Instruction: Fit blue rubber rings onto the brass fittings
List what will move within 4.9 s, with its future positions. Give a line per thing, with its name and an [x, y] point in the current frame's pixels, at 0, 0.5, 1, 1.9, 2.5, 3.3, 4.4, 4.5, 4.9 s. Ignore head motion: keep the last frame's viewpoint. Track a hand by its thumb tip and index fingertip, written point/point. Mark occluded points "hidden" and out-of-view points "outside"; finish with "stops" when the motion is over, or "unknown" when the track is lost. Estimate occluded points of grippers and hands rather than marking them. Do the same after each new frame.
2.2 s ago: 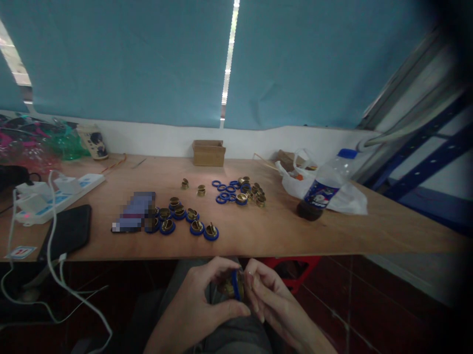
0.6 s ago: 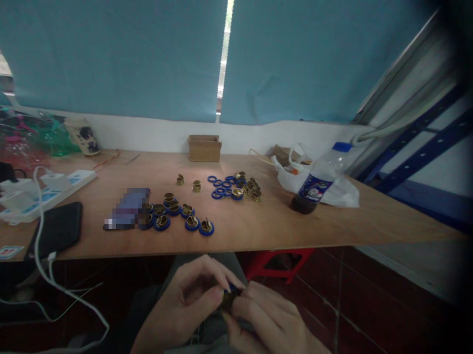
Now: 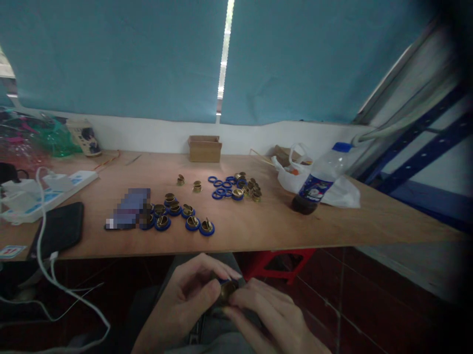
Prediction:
brass fitting with blue ring: [228, 291] [230, 292] [233, 290] [241, 291] [193, 252] [174, 230] stops
brass fitting: [237, 193] [237, 193] [237, 193] [237, 193] [237, 193] [238, 189] [223, 202] [221, 203] [217, 210]
blue rubber ring: [237, 197] [237, 197] [237, 197] [237, 197] [237, 197] [237, 194] [223, 244] [222, 244] [216, 245]
left hand: [220, 284]/[230, 284] [229, 279]/[239, 274] [231, 276]/[240, 275] [240, 272]/[255, 279] [201, 249]/[201, 239] [173, 234]/[180, 229] [213, 215]/[219, 213] [213, 218]/[218, 216] [219, 246]/[218, 241]
right hand: [231, 312]/[227, 310] [235, 302]/[232, 296] [236, 285]/[240, 266] [238, 277]/[239, 270] [249, 250]/[254, 246] [239, 194]/[239, 194] [225, 204]/[221, 206] [224, 204]/[219, 206] [221, 204]/[220, 210]

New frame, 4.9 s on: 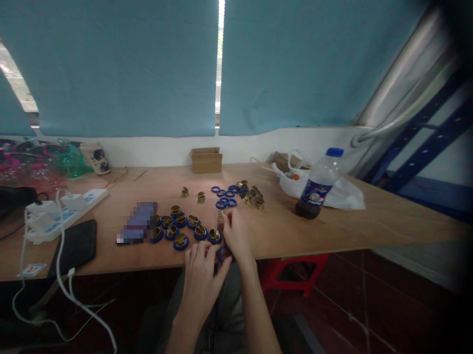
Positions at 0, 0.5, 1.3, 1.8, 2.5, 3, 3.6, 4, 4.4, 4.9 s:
brass fitting: [221, 220] [237, 224] [229, 238] [232, 235] [238, 240] [232, 239] [228, 244] [230, 246] [223, 244] [213, 240]
blue rubber ring: [221, 255] [217, 254] [208, 241] [209, 238] [225, 240] [223, 240] [220, 245] [221, 246] [218, 245] [211, 241]
left hand: [224, 256]/[223, 251] [219, 247]/[217, 248] [207, 231]/[206, 228] [200, 231]/[201, 229] [221, 256]/[229, 242] [221, 253]/[216, 229] [218, 256]/[221, 231] [219, 259]/[223, 232] [218, 257]/[218, 231] [215, 243]/[207, 237]
right hand: [225, 214]/[224, 220] [245, 215]/[237, 222] [237, 234]/[230, 224] [240, 235]/[236, 223] [241, 245]/[240, 226] [236, 244]/[236, 225] [230, 253]/[229, 231] [235, 256]/[233, 231] [223, 253]/[219, 230] [221, 251]/[215, 230]

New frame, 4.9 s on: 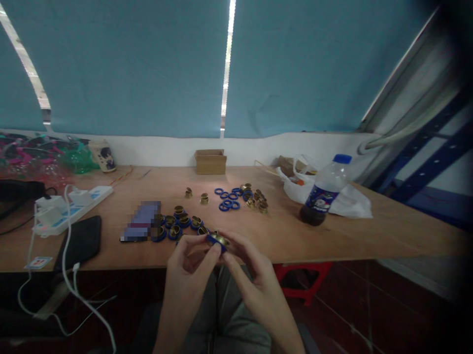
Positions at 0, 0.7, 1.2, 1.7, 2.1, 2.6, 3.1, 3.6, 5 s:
brass fitting: [218, 242] [219, 247] [224, 271] [223, 268] [221, 279] [222, 276] [219, 254] [219, 245] [213, 242]
blue rubber ring: [216, 243] [219, 243] [225, 268] [223, 264] [222, 274] [222, 271] [219, 253] [219, 245] [211, 244]
left hand: [219, 245]/[211, 239] [211, 246]/[211, 234] [217, 257]/[221, 257] [216, 257]/[220, 247] [216, 267]/[220, 255] [217, 261]/[220, 253] [213, 244]/[210, 241] [218, 254]/[213, 237] [217, 251]/[214, 230]
right hand: [226, 253]/[220, 232] [233, 252]/[224, 238] [236, 254]/[224, 258] [233, 265]/[220, 253] [229, 277]/[213, 269] [229, 268]/[216, 265] [228, 252]/[229, 271] [228, 242]/[226, 260] [221, 253]/[216, 248]

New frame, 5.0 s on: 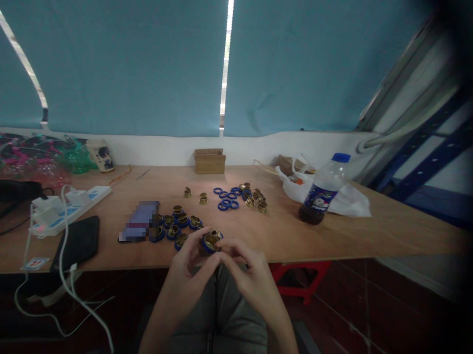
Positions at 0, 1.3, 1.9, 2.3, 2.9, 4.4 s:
brass fitting: [211, 242] [202, 253] [208, 252] [215, 256] [216, 265] [225, 275]
blue rubber ring: [210, 244] [202, 253] [207, 252] [211, 257] [213, 267] hidden
left hand: [216, 251]/[213, 230] [212, 259]/[206, 238] [218, 259]/[208, 237] [221, 265]/[218, 241] [224, 277]/[220, 247] [221, 277]/[240, 259]

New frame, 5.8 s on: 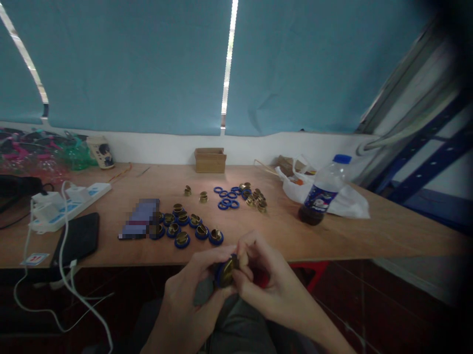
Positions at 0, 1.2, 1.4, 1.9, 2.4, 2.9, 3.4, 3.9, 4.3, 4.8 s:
brass fitting with blue ring: [182, 240] [192, 234] stops
brass fitting: [225, 273] [177, 240] stops
blue rubber ring: [222, 274] [177, 242] stops
brass fitting: [203, 197] [203, 197] [203, 197] [203, 197] [205, 205] [207, 217] [210, 244] [214, 248] [216, 250] [216, 254]
blue rubber ring: [234, 205] [234, 205] [234, 205] [232, 202] [237, 192] [244, 210] [218, 240] [217, 243] [217, 245] [217, 248]
left hand: [227, 283]/[230, 258] [190, 238]/[188, 225] [202, 241]/[204, 235] [204, 195]/[204, 192] unknown
right hand: [236, 273]/[243, 269] [249, 220]/[246, 220] [235, 209]/[236, 204] [225, 205]/[226, 199] [230, 194]/[230, 192] [243, 211]/[238, 212] [219, 232]/[215, 228] [222, 239]/[218, 237] [225, 241]/[219, 237] [224, 246]/[211, 245]

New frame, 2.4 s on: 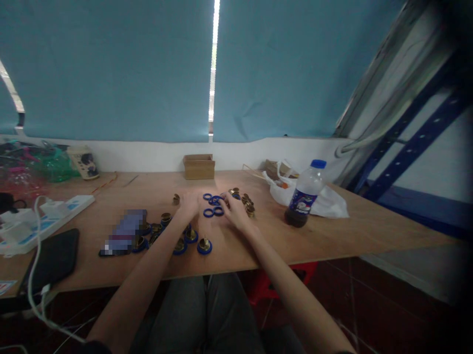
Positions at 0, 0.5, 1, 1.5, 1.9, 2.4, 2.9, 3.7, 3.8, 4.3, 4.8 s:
brass fitting: [191, 214] [191, 228] [194, 256] [196, 261] [199, 263] [198, 267] [210, 271] [205, 282] [204, 282] [205, 270] [208, 266]
blue rubber ring: [222, 200] [222, 222] [188, 258] [191, 260] [192, 262] [190, 266] [203, 269] [199, 280] [198, 281] [199, 272] [204, 270]
right hand: [218, 201]/[218, 199] [228, 219]/[223, 221] [202, 243]/[198, 239] [205, 251]/[203, 248] [209, 252]/[203, 248] [208, 258]/[195, 257] [215, 257]/[205, 268] [212, 268]/[205, 286] [211, 268]/[204, 285] [214, 260]/[212, 280] [217, 262]/[219, 282]

